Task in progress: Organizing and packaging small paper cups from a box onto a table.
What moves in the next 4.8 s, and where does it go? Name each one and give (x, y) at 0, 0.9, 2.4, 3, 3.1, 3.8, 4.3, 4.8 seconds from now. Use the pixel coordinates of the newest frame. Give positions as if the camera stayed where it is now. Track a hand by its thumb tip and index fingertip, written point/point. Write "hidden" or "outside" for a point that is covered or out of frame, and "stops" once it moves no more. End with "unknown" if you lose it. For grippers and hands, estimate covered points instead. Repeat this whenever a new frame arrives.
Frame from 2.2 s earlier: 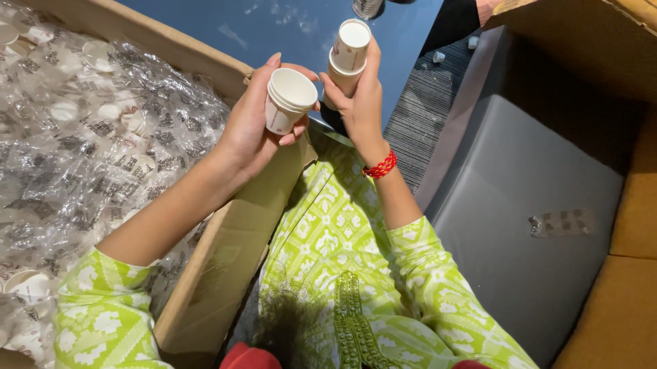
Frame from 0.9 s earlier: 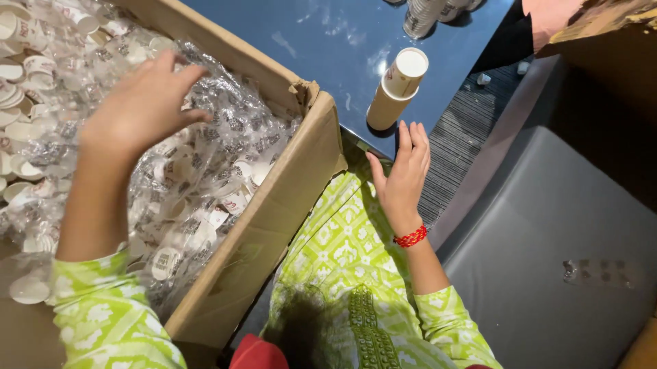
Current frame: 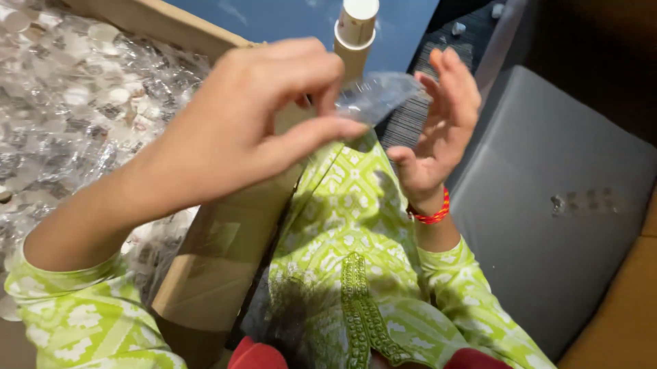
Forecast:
tall stack of paper cups: (354, 39) (354, 39) (354, 39) (339, 50) (341, 52) (338, 120) (315, 146) (302, 163)
clear plastic sleeve: (378, 96) (469, 149) outside (349, 14) (343, 18) (324, 135) (306, 153) (303, 164)
left hand: (350, 122)/(306, 108) (370, 111)/(365, 99) (308, 24)/(306, 24) (308, 73)/(309, 57) (310, 75)/(309, 63) (346, 79)/(346, 69) (361, 102)/(362, 93) (369, 118)/(363, 106)
right hand: (386, 136)/(436, 70) (396, 83)/(405, 77) (363, 33)/(363, 40) (358, 73)/(355, 63) (358, 84)/(351, 71) (400, 78)/(393, 89) (358, 137)/(378, 101) (353, 171)/(345, 141)

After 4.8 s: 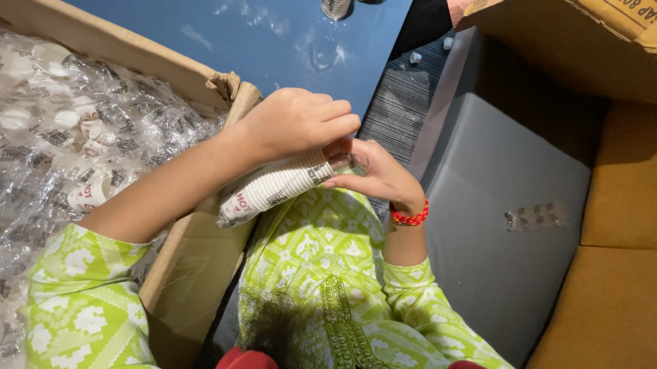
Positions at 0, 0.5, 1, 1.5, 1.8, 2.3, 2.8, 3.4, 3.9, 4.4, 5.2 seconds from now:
tall stack of paper cups: (279, 182) (305, 141) (306, 160) (292, 161) (299, 155) (325, 167) (333, 30) (317, 13) (307, 5) stops
clear plastic sleeve: (279, 182) (304, 141) (303, 162) (289, 163) (297, 160) (327, 171) (333, 28) (317, 13) (307, 5) stops
left hand: (343, 139)/(338, 127) (351, 135)/(353, 68) (341, 150)/(339, 123) (336, 146)/(324, 111) (334, 118)/(321, 116) (319, 101)/(321, 100) (304, 62)/(305, 66) (305, 62)/(307, 67) (151, 12)/(160, 7) (127, 156)/(124, 133) (89, 145)/(59, 145)
right hand: (328, 189)/(320, 160) (354, 132)/(354, 126) (356, 127)/(357, 122) (335, 150)/(333, 113) (321, 153)/(336, 107) (288, 146)/(314, 119) (312, 60)/(336, 39) (306, 35)/(330, 32) (303, 57)/(307, 35) (304, 109)/(306, 77) (303, 111)/(306, 80)

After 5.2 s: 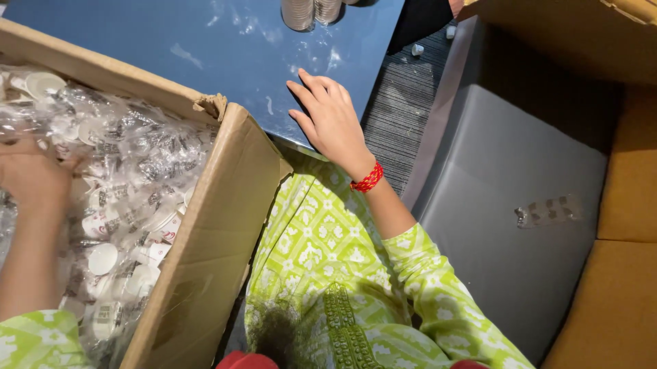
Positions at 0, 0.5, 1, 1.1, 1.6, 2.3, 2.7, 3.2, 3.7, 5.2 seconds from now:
left hand: (78, 158)/(48, 159) (82, 175)/(70, 162) (100, 224)/(105, 184) (113, 222)/(109, 179) (137, 224)/(133, 175) (125, 236)/(122, 224) (191, 260)/(172, 221) (196, 264)/(192, 204) (184, 251)/(189, 197) (186, 17)/(195, 11)
right hand: (290, 114)/(291, 81) (285, 111)/(282, 83) (282, 109)/(274, 86) (281, 108)/(273, 85) (286, 99)/(277, 80) (186, 234)/(185, 220) (195, 244)/(198, 215) (228, 244)/(218, 215) (221, 231)/(207, 215) (207, 47)/(197, 0)

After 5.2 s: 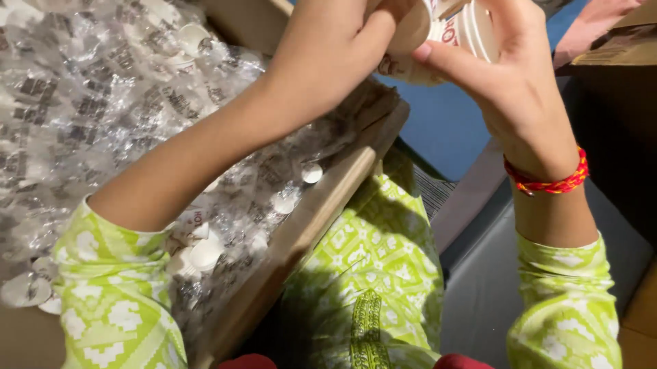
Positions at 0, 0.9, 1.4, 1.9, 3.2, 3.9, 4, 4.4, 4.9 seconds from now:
nested paper cups with red print: hidden (434, 6) hidden hidden outside stops
nested paper cups marked HOT: hidden (415, 50) (402, 34) stops
handful of paper cups: hidden hidden hidden hidden (222, 143) (183, 88) (172, 54) (486, 103) (451, 103)
stack of white paper cups: hidden hidden hidden hidden hidden hidden hidden (546, 140) (502, 130)
left hand: (383, 13)/(388, 9) (391, 70)/outside (263, 74)/(247, 4) (192, 160)/(206, 143) (221, 168)/(240, 162) (198, 133)/(199, 116) (181, 101)/(180, 80) (473, 141)/(470, 120) (432, 134)/(453, 119)
right hand: (415, 55)/(426, 10) (424, 75)/(467, 7) (424, 112)/(477, 28) unknown

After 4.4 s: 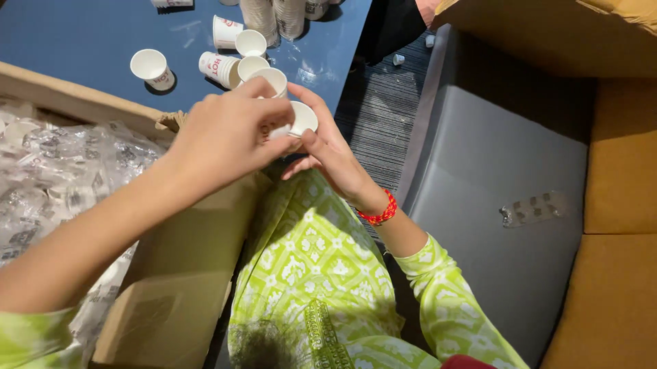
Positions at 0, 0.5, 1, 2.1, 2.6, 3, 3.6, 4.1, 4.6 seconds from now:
white paper cup: (253, 69) (253, 69) (253, 69) (253, 69) (253, 69) (253, 69) (253, 69) (253, 69) (241, 81)
handful of paper cups: (279, 103) (282, 109) (266, 92) (223, 76) (236, 102) (225, 78) (233, 80) hidden hidden
stack of white paper cups: (300, 120) (308, 118) (295, 125) (242, 118) (242, 118) (242, 118) (242, 118) (248, 109) (233, 108)
left hand: (289, 139)/(279, 122) (282, 141)/(293, 121) (279, 103)/(273, 82) (213, 60)/(220, 53) (234, 84)/(244, 81) (228, 58)/(240, 63) (244, 77)/(242, 63) (207, 53)/(205, 39) (205, 70)/(196, 51)
right hand: (300, 135)/(291, 91) (298, 127)/(316, 100) (298, 129)/(316, 105) (282, 107)/(277, 69) (265, 137)/(268, 86) (285, 102)/(290, 80) (262, 120)/(259, 75) (270, 106)/(281, 74) (237, 82)/(237, 73)

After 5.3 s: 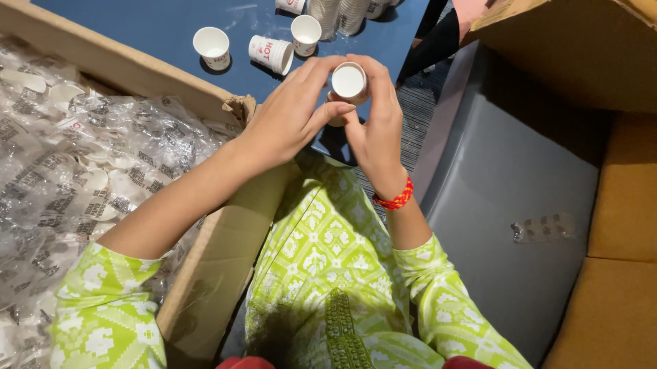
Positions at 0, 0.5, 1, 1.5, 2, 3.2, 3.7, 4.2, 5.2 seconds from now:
white paper cup: (305, 34) (305, 34) (305, 34) (305, 34) (305, 34) (392, 96) hidden hidden hidden
nested paper cups marked HOT: (271, 53) (271, 53) (269, 49) (367, 44) hidden hidden hidden hidden hidden
stack of white paper cups: (342, 107) (351, 101) (351, 101) (351, 101) (384, 125) (355, 120) (353, 121) (349, 119) (329, 95)
left hand: (347, 109)/(339, 65) (324, 83)/(308, 44) (310, 61)/(254, 6) (332, 63)/(300, 22) (369, 138)/(383, 94) (346, 128)/(347, 83) (354, 133)/(354, 87) (358, 136)/(352, 98) (351, 136)/(346, 102)
right hand: (335, 103)/(351, 61) (336, 97)/(362, 62) (253, 80)/(249, 64) (347, 63)/(369, 17) (401, 78)/(392, 54) (386, 94)/(408, 75) (370, 83)/(362, 81) (306, 37)/(293, 16) outside

